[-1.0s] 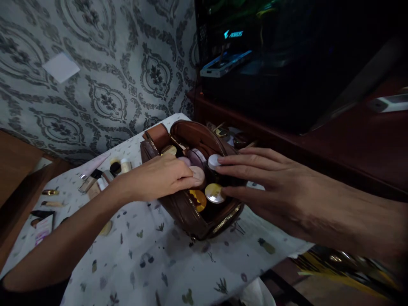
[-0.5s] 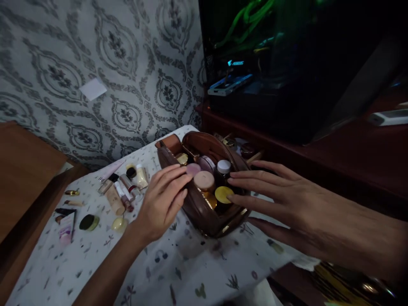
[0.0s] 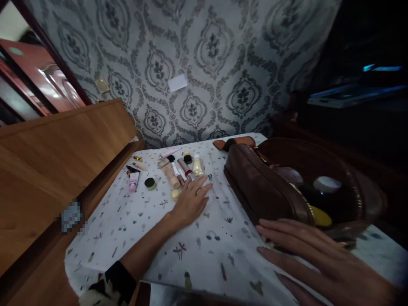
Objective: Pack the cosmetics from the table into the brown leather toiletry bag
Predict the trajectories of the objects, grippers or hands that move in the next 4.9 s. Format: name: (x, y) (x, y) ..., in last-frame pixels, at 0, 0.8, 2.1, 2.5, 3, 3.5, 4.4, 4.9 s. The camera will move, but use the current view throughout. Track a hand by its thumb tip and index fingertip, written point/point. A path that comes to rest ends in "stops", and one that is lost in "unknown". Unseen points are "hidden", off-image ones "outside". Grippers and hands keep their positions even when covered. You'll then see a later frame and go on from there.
green jar with dark lid: (150, 184) (155, 188) (164, 202) (169, 203) stops
slim black and gold bottle: (133, 169) (133, 169) (133, 169) (133, 169) hidden hidden (122, 205) (142, 213)
left hand: (207, 198)/(213, 186) (150, 177)/(152, 177) (166, 181)/(174, 194) (169, 183)/(175, 193) (140, 175)/(138, 172) (134, 172)/(131, 169) (124, 202)/(117, 201) (140, 217)/(138, 213)
right hand: (282, 270)/(255, 251) (184, 204)/(179, 192) (183, 216)/(174, 200) (182, 217)/(176, 202) (184, 214)/(175, 204) (183, 213)/(178, 210) stops

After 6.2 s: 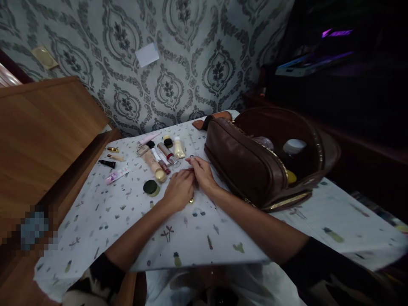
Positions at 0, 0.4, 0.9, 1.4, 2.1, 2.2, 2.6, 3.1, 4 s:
slim black and gold bottle: (191, 199) (185, 192) (184, 191) (182, 195) (180, 195) (184, 196) (190, 193) (208, 189) (337, 134)
brown leather toiletry bag: (269, 160) (269, 160) (269, 160) (269, 160) (269, 160) (269, 160) (269, 160) (269, 160) (262, 151)
left hand: (193, 181)/(197, 180) (182, 175)/(184, 179) (179, 180)/(177, 192) (183, 182)/(181, 194) (181, 182)/(178, 193) (182, 184)/(178, 195) (181, 183)/(181, 195) (193, 176)/(196, 182) (294, 193)/(299, 169)
right hand: (191, 158)/(184, 160) (184, 179)/(183, 181) (185, 195)/(185, 196) (187, 186)/(191, 192) (184, 190)/(192, 195) (184, 188)/(198, 198) (187, 194)/(190, 195) (203, 195)/(203, 192) (330, 137)/(329, 141)

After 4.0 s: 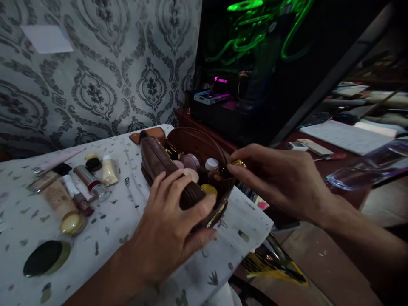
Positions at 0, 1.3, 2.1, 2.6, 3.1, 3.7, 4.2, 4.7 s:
slim black and gold bottle: (232, 167) (217, 175) (219, 180) (221, 180) stops
brown leather toiletry bag: (186, 174) (185, 172) (187, 172) (193, 176) (202, 178) (207, 172) (212, 169) (200, 182)
left hand: (213, 225)/(213, 196) (212, 238)/(219, 208) (204, 233)/(218, 209) (192, 230)/(216, 212) (185, 221)/(206, 196) (174, 215)/(197, 202) (177, 213)/(196, 202) (185, 217)/(195, 194)
right hand: (228, 166)/(228, 167) (222, 173)/(218, 173) (231, 177)/(229, 185) (250, 185)/(222, 178) (242, 210)/(222, 205) (242, 213)/(231, 205) (242, 219)/(236, 199) unknown

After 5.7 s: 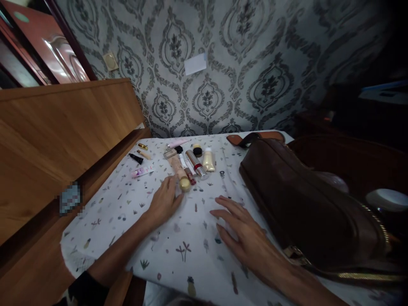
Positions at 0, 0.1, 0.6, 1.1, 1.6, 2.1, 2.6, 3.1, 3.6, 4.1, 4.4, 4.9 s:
green jar with dark lid: (175, 198) (175, 198) (206, 210) (211, 203) stops
beige foundation tube: (178, 167) (178, 167) (178, 167) (178, 167) (178, 167) (175, 163) (171, 168) (166, 168) (157, 176) stops
glass foundation bottle with black cap: (173, 152) (173, 152) (173, 152) (175, 150) (170, 152) (165, 156) stops
left hand: (182, 194)/(179, 176) (184, 196)/(180, 177) (195, 204)/(192, 190) (171, 158)/(172, 152) (166, 159)/(168, 153) (184, 172)/(189, 167) (167, 173)/(167, 174) (172, 177)/(172, 170) (184, 181)/(184, 180) (186, 171)/(186, 172) (179, 163)/(185, 158) (177, 164)/(179, 163)
right hand: (221, 223)/(210, 214) (213, 216)/(204, 206) (205, 216)/(201, 195) (211, 208)/(207, 191) (210, 209)/(206, 193) (211, 211)/(206, 193) (211, 212)/(206, 194) stops

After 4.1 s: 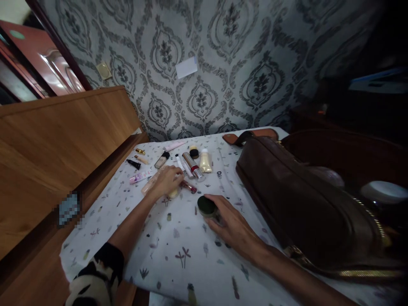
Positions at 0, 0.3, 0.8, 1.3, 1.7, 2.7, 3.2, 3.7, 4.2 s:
slim white tube with dark cap: (179, 163) (180, 163) (177, 162) (180, 165) (179, 164) (172, 185) (168, 183) stops
left hand: (183, 175)/(183, 175) (176, 167)/(182, 161) (174, 167)/(176, 166) (178, 167)/(175, 166) (178, 164)/(173, 165) (164, 189)/(167, 188) (162, 190)/(161, 187) (164, 188)/(161, 186) (165, 187)/(161, 182)
right hand: (209, 216)/(202, 197) (210, 217)/(202, 197) (210, 216)/(201, 198) (210, 223)/(202, 202) (210, 222)/(204, 204) (210, 217)/(202, 199) (211, 217)/(202, 200) (213, 222)/(203, 203) (216, 223)/(204, 204)

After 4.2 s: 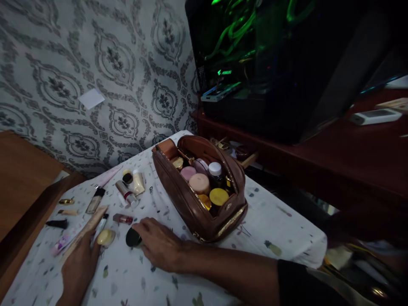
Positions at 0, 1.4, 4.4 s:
green jar with dark lid: (134, 237) (134, 228) (134, 228)
left hand: (98, 234)/(96, 229) (94, 231)/(93, 231) (57, 247)/(60, 247)
right hand: (146, 246)/(131, 234) (135, 281)/(137, 282) (138, 241)/(136, 246)

